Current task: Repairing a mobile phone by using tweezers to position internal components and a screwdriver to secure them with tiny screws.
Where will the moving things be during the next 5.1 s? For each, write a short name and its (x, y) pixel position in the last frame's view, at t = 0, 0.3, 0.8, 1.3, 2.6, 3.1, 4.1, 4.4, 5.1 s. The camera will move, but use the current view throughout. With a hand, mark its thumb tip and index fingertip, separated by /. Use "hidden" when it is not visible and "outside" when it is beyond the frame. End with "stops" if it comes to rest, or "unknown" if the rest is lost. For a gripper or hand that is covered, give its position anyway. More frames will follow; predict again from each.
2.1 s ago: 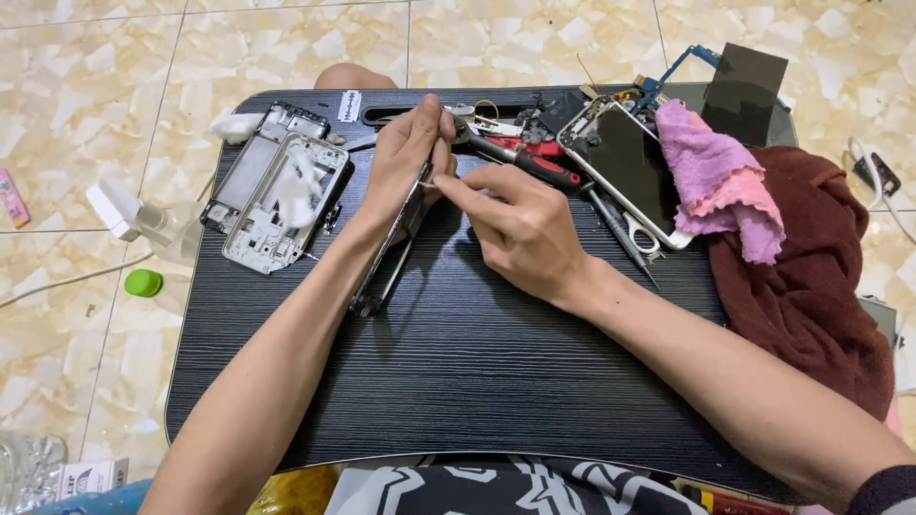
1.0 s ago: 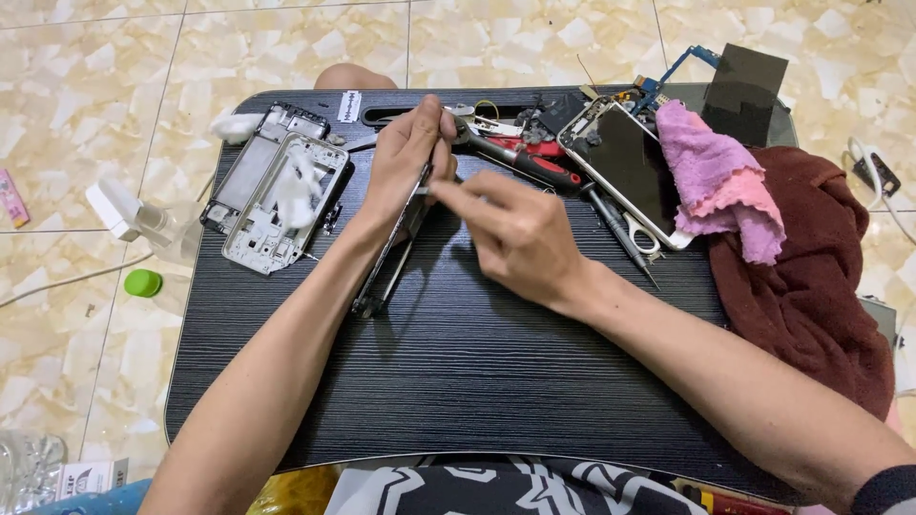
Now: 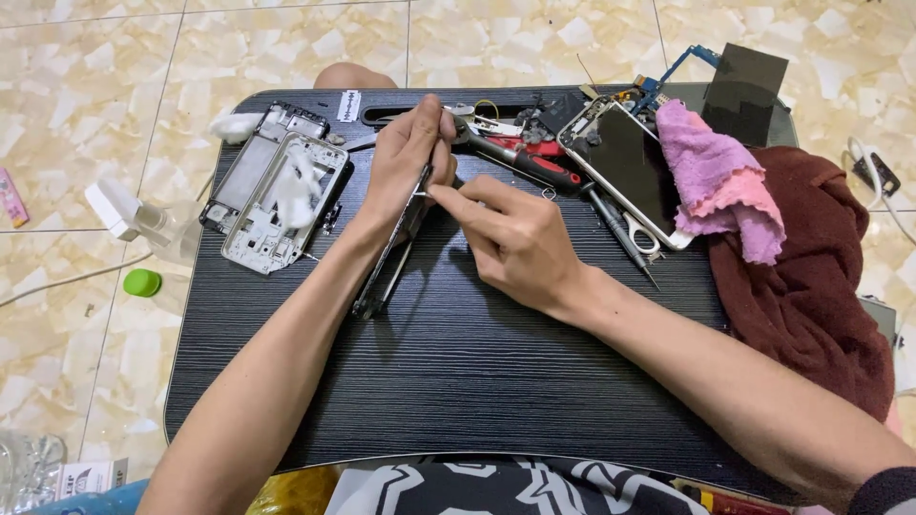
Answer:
thin black phone panel: (394, 239) (396, 240) (404, 238) (420, 238) (413, 240) (410, 242) (404, 237) (405, 239) (398, 236)
metal tweezers: (425, 195) (426, 194) (427, 202) (442, 187) (442, 187) (437, 196) (424, 201) (417, 219) (407, 236)
left hand: (423, 99)/(452, 134) (424, 99)/(453, 131) (430, 101)/(457, 139) (444, 104)/(466, 141) (444, 105)/(468, 144) (436, 105)/(464, 143) (427, 97)/(454, 133) stops
right hand: (467, 200)/(425, 190) (465, 199)/(428, 187) (467, 206)/(430, 196) (471, 195)/(445, 187) (468, 188)/(450, 187) (464, 199)/(447, 204) (455, 204)/(427, 200) (454, 216)/(421, 214) (446, 232)/(420, 232)

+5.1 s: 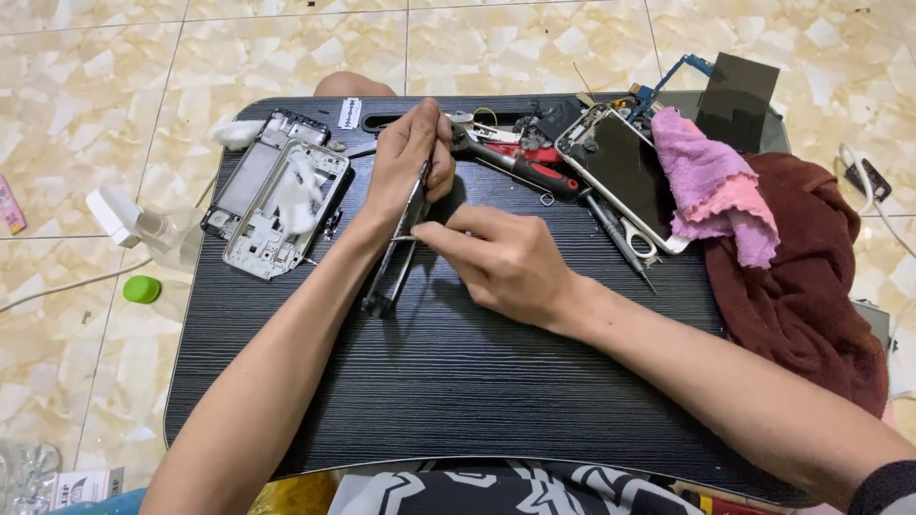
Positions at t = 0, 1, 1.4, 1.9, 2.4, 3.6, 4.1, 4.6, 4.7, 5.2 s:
thin black phone panel: (398, 239) (400, 242) (402, 244) (401, 242) (402, 243) (407, 237) (407, 239) (412, 240) (414, 237) (424, 222)
metal tweezers: (408, 239) (416, 222) (421, 214) (429, 196) (431, 194) (417, 222) (426, 212) (424, 217) (427, 215) (461, 195)
left hand: (424, 103)/(450, 135) (430, 104)/(455, 140) (430, 106)/(453, 142) (434, 105)/(458, 144) (433, 105)/(458, 144) (418, 99)/(446, 136) (423, 100)/(450, 137) (425, 102)/(452, 136) (419, 98)/(453, 133) (350, 102)/(398, 120)
right hand: (447, 235)/(421, 235) (454, 225)/(420, 219) (456, 217)/(426, 212) (462, 205)/(434, 196) (469, 201)/(441, 194) (450, 226)/(426, 223) (457, 216)/(435, 210) (457, 220)/(434, 216) (459, 219)/(435, 212) (471, 203)/(472, 195)

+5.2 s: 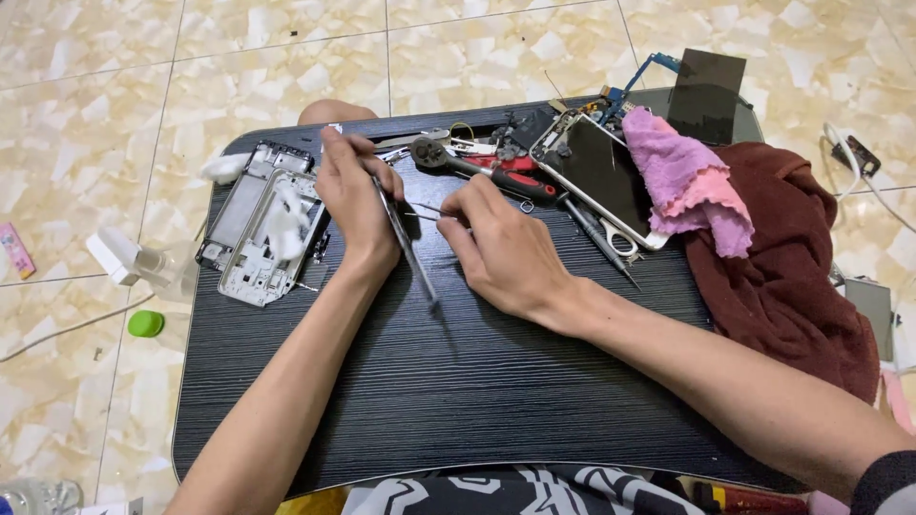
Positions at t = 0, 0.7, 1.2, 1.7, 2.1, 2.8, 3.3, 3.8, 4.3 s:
thin black phone panel: (404, 243) (425, 191) (450, 200) (433, 230) (421, 215) stops
metal tweezers: (434, 215) (500, 167) (522, 145) (481, 166) (466, 167) (463, 174) (452, 179) stops
left hand: (320, 136)/(369, 148) (351, 131)/(378, 149) (440, 204)/(449, 186) (443, 213)/(457, 229) (418, 200)/(433, 220) (410, 193)/(435, 210) (422, 201)/(449, 212) (419, 201)/(458, 194) (423, 201)/(459, 197)
right hand: (443, 221)/(445, 214) (470, 175)/(475, 167) (483, 162)/(497, 144) (472, 169)/(448, 159) (469, 171)/(449, 138) (471, 167)/(455, 162) (462, 168)/(451, 172) stops

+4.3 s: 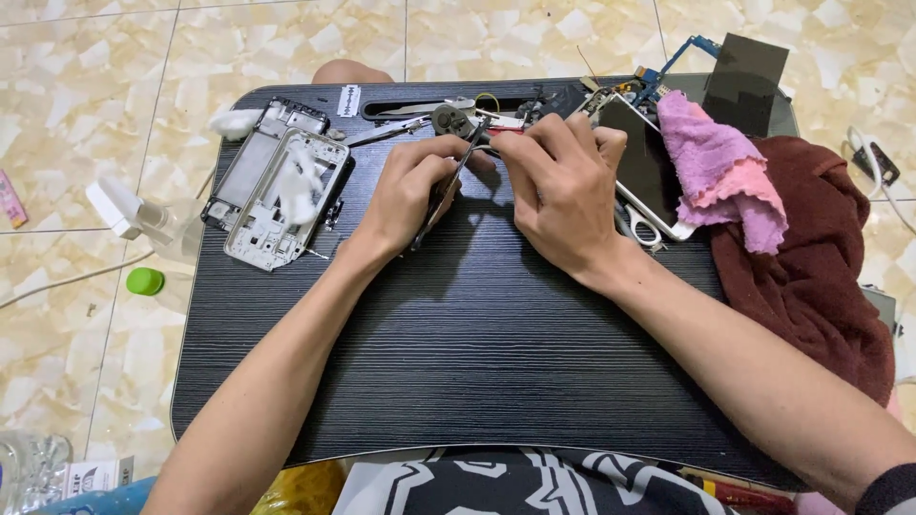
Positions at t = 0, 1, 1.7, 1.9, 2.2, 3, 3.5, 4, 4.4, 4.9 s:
left hand: (454, 172)/(490, 172) (453, 167)/(490, 165) (455, 148)/(494, 152) (454, 157)/(489, 157) (462, 162)/(494, 169) (451, 153)/(498, 140) (440, 125)/(501, 140) (412, 113)/(501, 139) stops
right hand: (503, 137)/(487, 141) (505, 135)/(491, 138) (505, 142)/(490, 137) (511, 133)/(495, 128) (508, 140)/(489, 139) (512, 146)/(490, 145) (516, 142)/(496, 143) (507, 158)/(487, 157) (514, 158)/(490, 155) (519, 150)/(493, 146)

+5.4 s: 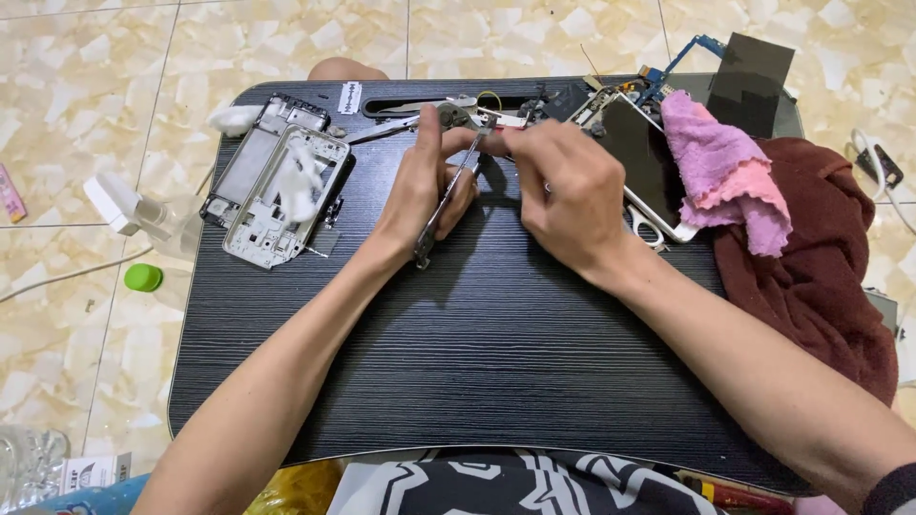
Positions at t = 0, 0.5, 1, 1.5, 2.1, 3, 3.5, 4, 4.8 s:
metal tweezers: (495, 133) (486, 150) (490, 142) (502, 135) (495, 143) (499, 144) (505, 150) (506, 151) (495, 148)
right hand: (512, 141)/(495, 142) (508, 155)/(491, 150) (511, 145)/(494, 150) (516, 132)/(508, 139) (510, 139)/(497, 148) (516, 141)/(504, 146) (519, 140)/(506, 141) (516, 140)/(503, 145) (511, 155)/(504, 161)

